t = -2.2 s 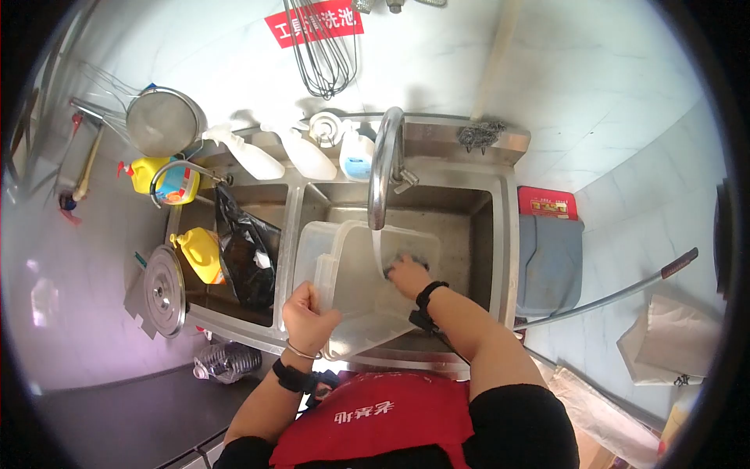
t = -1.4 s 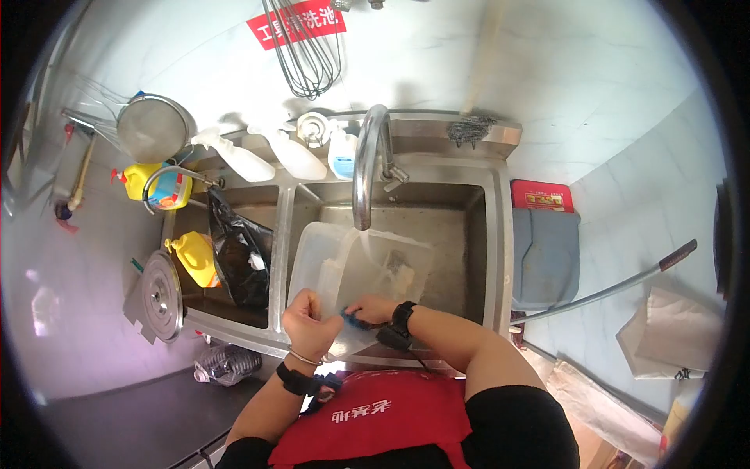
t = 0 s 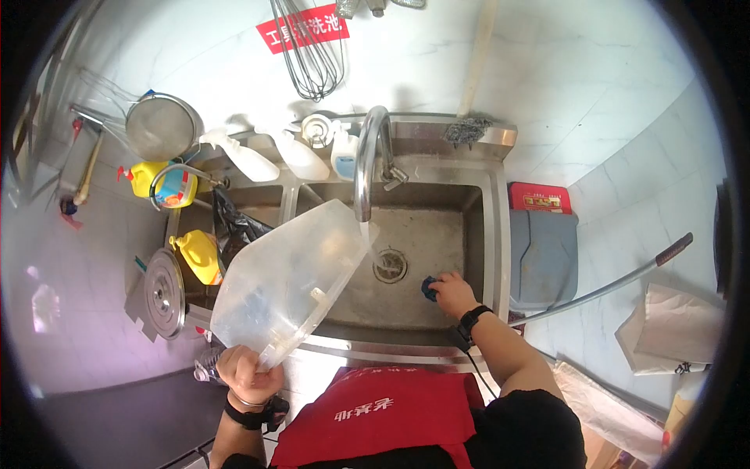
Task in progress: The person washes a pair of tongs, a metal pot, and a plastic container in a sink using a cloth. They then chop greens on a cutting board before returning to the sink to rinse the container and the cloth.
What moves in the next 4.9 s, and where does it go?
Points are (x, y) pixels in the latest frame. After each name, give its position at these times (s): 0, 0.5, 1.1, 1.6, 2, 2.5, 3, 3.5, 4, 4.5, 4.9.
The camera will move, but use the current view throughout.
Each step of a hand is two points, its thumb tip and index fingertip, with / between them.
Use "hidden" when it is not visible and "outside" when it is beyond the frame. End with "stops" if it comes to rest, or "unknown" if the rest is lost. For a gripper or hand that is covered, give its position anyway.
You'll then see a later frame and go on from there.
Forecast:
clear plastic container: (293, 279) (304, 288) (350, 288) (374, 289) (359, 275) (357, 265) (346, 265) stops
blue cloth: (430, 287) (432, 297) (435, 297) (456, 267) (456, 263) (411, 295) (397, 278) (402, 276) (352, 283) stops
left hand: (267, 355)/(257, 362) (275, 361)/(266, 364) (301, 302)/(287, 304) (314, 297)/(303, 296) (319, 303)/(311, 299) (327, 294)/(323, 301) (332, 337)/(331, 340) (327, 329)/(325, 329) (322, 336)/(320, 334) (317, 336)/(316, 335) (313, 339)/(312, 338)
right hand: (441, 295)/(432, 288) (442, 303)/(435, 298) (446, 303)/(440, 296) (468, 276)/(460, 265) (464, 270)/(458, 258) (412, 290)/(406, 285) (392, 275)/(387, 268) (395, 276)/(388, 263) (412, 250)/(410, 241) (407, 247)/(405, 233) (402, 187)/(409, 171)

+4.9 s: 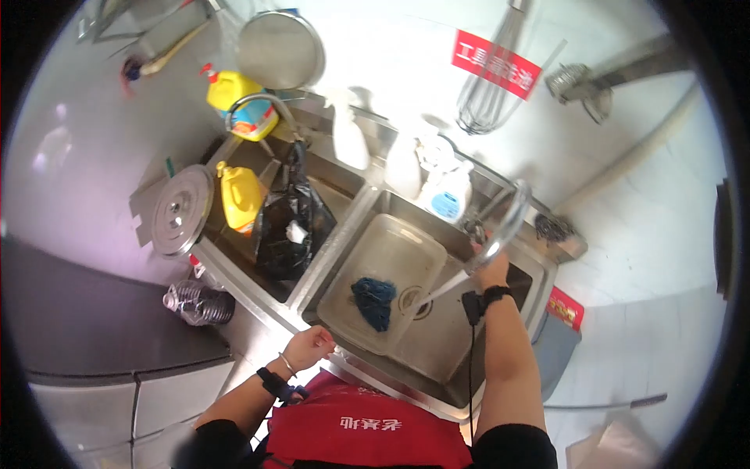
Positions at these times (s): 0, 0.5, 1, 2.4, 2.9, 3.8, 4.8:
left hand: (333, 344)/(330, 342) (326, 343)/(323, 341) (324, 332)/(319, 329) (164, 283)/(165, 283) (170, 306)/(170, 307) (178, 317)/(179, 318) (258, 289)/(244, 259)
right hand: (476, 246)/(488, 235) (466, 283)/(469, 275) (443, 341)/(445, 332) (185, 108)/(183, 121) (222, 59)/(218, 67) (216, 64)/(209, 78) (386, 263)/(398, 259)

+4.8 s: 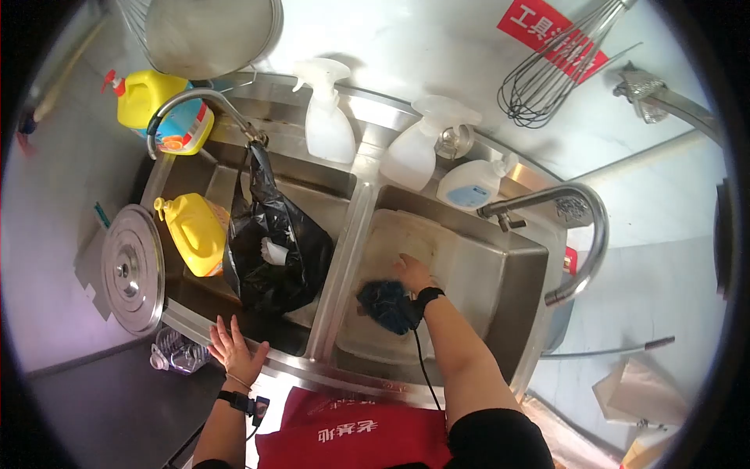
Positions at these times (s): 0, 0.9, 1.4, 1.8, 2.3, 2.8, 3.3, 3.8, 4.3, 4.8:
left hand: (264, 348)/(232, 319) (264, 354)/(237, 323) (264, 353)/(238, 323) (265, 355)/(240, 325) stops
right hand: (394, 265)/(403, 255) (384, 253)/(389, 238) (369, 266)/(377, 247) (382, 261)/(389, 245) (383, 257)/(393, 241) (383, 258)/(393, 239) (382, 272)/(386, 257) (434, 272)/(436, 260) (501, 249)/(509, 220) (485, 291)/(462, 289)

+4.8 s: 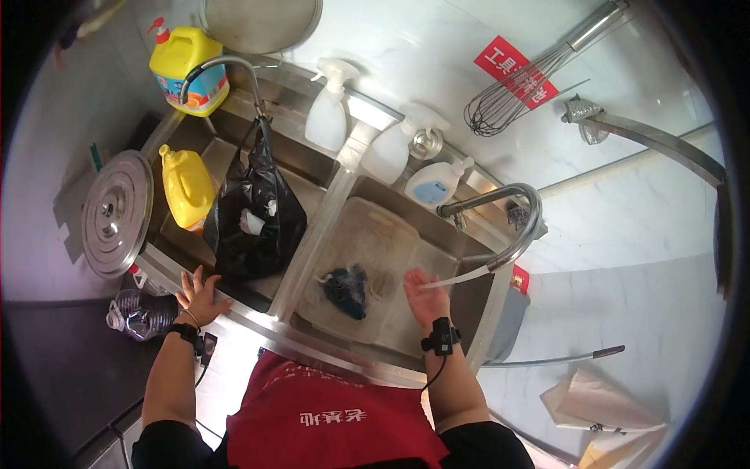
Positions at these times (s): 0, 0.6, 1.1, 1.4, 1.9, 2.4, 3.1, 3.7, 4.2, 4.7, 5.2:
chrome gooseneck faucet: (533, 202) (533, 202) (533, 202) (533, 202) (533, 202) (531, 197) (529, 197) (528, 197) (539, 204) stops
right hand: (438, 275)/(418, 271) (446, 270)/(422, 268) (444, 262)/(437, 289) (443, 266)/(430, 285) (448, 279)/(446, 286) (499, 259)/(503, 241) (492, 250)/(494, 245) (489, 253)/(492, 249) (511, 270)/(518, 257) (539, 270)/(550, 255) (489, 280)/(480, 274)

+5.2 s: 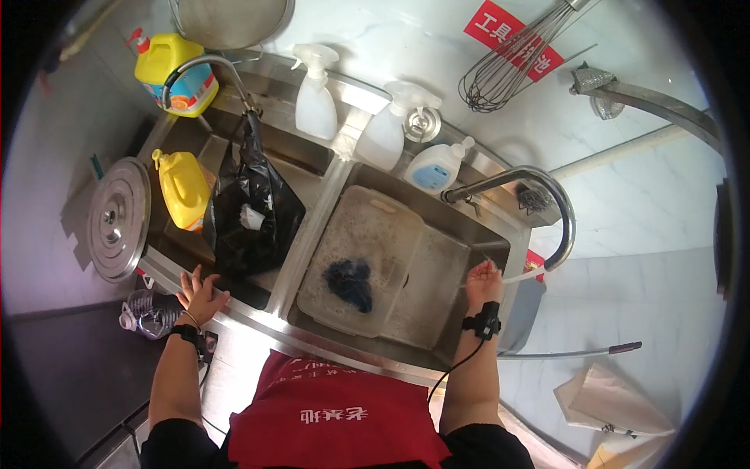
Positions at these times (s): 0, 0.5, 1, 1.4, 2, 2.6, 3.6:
left hand: (229, 301)/(218, 281) (367, 273)/(374, 270) (481, 284)/(476, 285) (454, 280)/(450, 278) (344, 306)/(348, 297) (204, 359)/(207, 358) (212, 337)/(211, 334)
right hand: (498, 270)/(489, 264) (515, 270)/(511, 274) (496, 288)/(483, 280) (475, 288)/(457, 279) (482, 214)/(482, 203) (496, 187)/(494, 182) (377, 452)/(378, 448)

